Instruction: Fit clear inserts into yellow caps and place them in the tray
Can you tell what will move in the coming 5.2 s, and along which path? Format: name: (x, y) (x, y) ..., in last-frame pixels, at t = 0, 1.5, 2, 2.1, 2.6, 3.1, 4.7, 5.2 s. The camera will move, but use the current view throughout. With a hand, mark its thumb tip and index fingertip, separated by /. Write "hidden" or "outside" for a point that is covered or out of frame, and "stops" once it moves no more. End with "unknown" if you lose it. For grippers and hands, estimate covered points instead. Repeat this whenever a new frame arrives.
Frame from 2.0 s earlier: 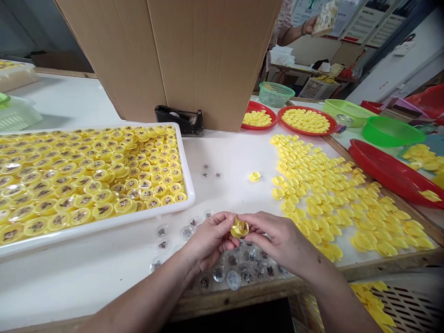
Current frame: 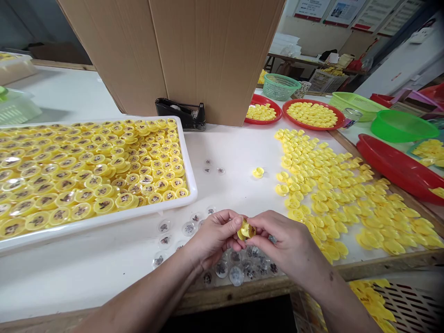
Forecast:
yellow plastic cap: (245, 230) (242, 221) (244, 219) (244, 219) (246, 216) (244, 220) (154, 122) (155, 128)
left hand: (246, 218)/(244, 226) (239, 225)/(243, 219) unknown
right hand: (255, 234)/(247, 233) (245, 236)/(242, 225) unknown

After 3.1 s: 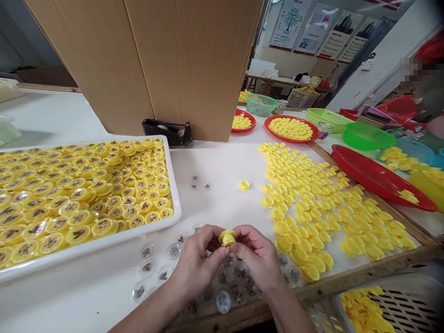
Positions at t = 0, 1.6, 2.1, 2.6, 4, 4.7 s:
yellow plastic cap: (227, 238) (139, 142) (140, 147) hidden hidden hidden
left hand: (230, 245)/(228, 240) (147, 145)/(140, 141) (146, 153)/(144, 147) (139, 151)/(137, 145) (192, 223)/(196, 221) (196, 228)/(202, 225)

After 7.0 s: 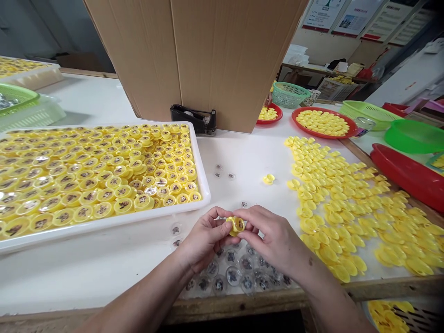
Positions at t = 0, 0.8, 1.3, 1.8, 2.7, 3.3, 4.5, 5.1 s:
yellow plastic cap: (235, 226) (233, 222) (236, 224) (238, 225) (132, 173) hidden hidden hidden
yellow plastic cap: (268, 179) (268, 179) (268, 179) (268, 179) (268, 179) (268, 179) (254, 217) (243, 228)
clear printed insert: (244, 204) (244, 204) (244, 204) (244, 204) (244, 204) (249, 208) (284, 217) (244, 229)
left hand: (236, 223)/(232, 218) (241, 228)/(239, 214) (243, 233)/(241, 220) (242, 237)/(240, 213) (140, 179)/(137, 173) (197, 208)/(197, 205) (259, 226)/(256, 218) (236, 236)/(251, 228)
right hand: (246, 230)/(232, 220) (241, 227)/(232, 219) (241, 231)/(239, 223) (243, 226)/(241, 227) (271, 207)/(269, 201) (247, 211)/(245, 207) (272, 221)/(273, 209) (249, 235)/(241, 219)

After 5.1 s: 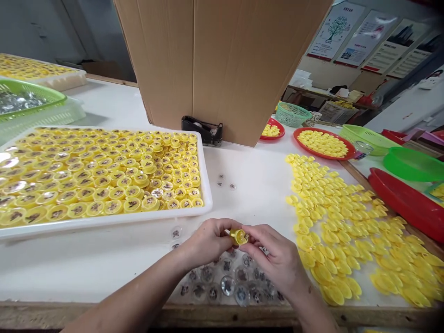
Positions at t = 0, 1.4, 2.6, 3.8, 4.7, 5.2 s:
yellow plastic cap: (241, 237) (244, 235) (178, 159) hidden hidden hidden
left hand: (234, 244)/(249, 238) (246, 243)/(246, 234) (183, 168)/(187, 160) (143, 192)/(154, 185) (160, 201)/(169, 198) (148, 201)/(159, 194)
right hand: (246, 244)/(240, 228) (249, 244)/(246, 235) (260, 223)/(253, 216) (255, 228)/(253, 220) (235, 191)/(229, 185) (224, 228)/(219, 220)

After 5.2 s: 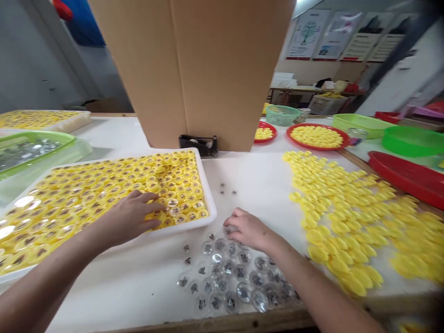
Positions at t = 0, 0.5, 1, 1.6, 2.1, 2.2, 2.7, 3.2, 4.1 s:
yellow plastic cap: hidden hidden (314, 249) (243, 234) (245, 235) (247, 237) (252, 240) (248, 236) (252, 233)
clear printed insert: (228, 229) (275, 246) (346, 271) (259, 236) (249, 232) (249, 234) (255, 239) (249, 235) (252, 233)
left hand: (156, 219)/(165, 211) (281, 232)/(282, 231) (314, 257)/(311, 247) (257, 238)/(250, 228) (248, 228)/(243, 228) (249, 230)/(242, 229) (254, 236)/(253, 232) (253, 234)/(251, 229) (252, 239)/(252, 232)
right hand: (231, 234)/(225, 227) (275, 251)/(271, 251) (347, 271)/(336, 262) (261, 235)/(257, 230) (254, 231)/(248, 225) (258, 235)/(246, 227) (258, 244)/(252, 237) (254, 240)/(249, 236) (257, 240)/(257, 235)

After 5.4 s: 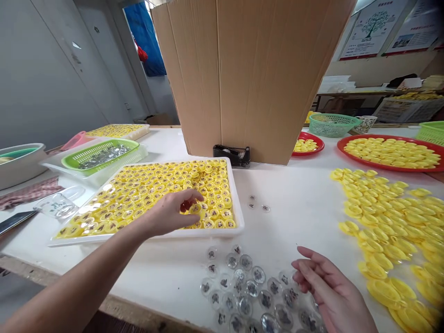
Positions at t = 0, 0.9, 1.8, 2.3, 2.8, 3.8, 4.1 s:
left hand: (198, 214)/(204, 205) (186, 214)/(201, 216) (178, 204)/(186, 204) unknown
right hand: (303, 264)/(300, 250) (296, 265)/(295, 252) (195, 221)/(192, 221) unknown

